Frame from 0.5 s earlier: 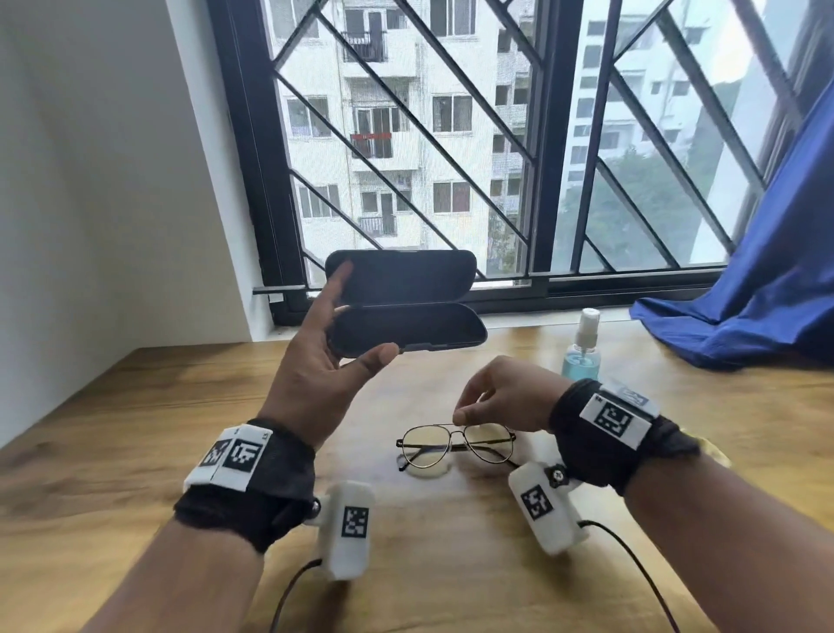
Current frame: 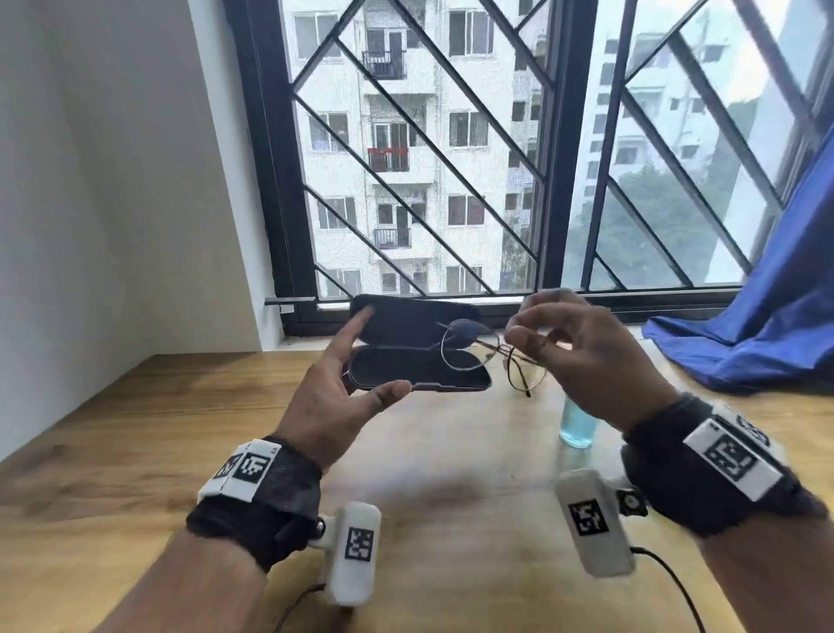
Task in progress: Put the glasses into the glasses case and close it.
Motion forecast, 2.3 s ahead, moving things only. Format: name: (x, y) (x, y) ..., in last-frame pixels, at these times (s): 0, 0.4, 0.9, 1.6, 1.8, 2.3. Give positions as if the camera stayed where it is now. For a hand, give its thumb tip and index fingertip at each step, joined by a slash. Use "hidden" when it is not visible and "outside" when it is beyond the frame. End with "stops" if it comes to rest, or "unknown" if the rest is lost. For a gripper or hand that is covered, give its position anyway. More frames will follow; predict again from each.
dark blue glasses case: (417, 346) (471, 354) (474, 352) (451, 331) (446, 345) (443, 386)
thin metal-framed glasses: (493, 355) (489, 372) (481, 378) hidden hidden hidden
left hand: (413, 390)/(382, 311) (459, 417)/(428, 321) (464, 410)/(425, 316) (423, 362)/(368, 319) (431, 368)/(401, 323) (430, 392)/(416, 367)
right hand: (508, 336)/(507, 340) (491, 351)/(493, 359) (485, 351)/(482, 347) (482, 375)/(514, 266) (479, 376)/(485, 323) (472, 409)/(470, 369)

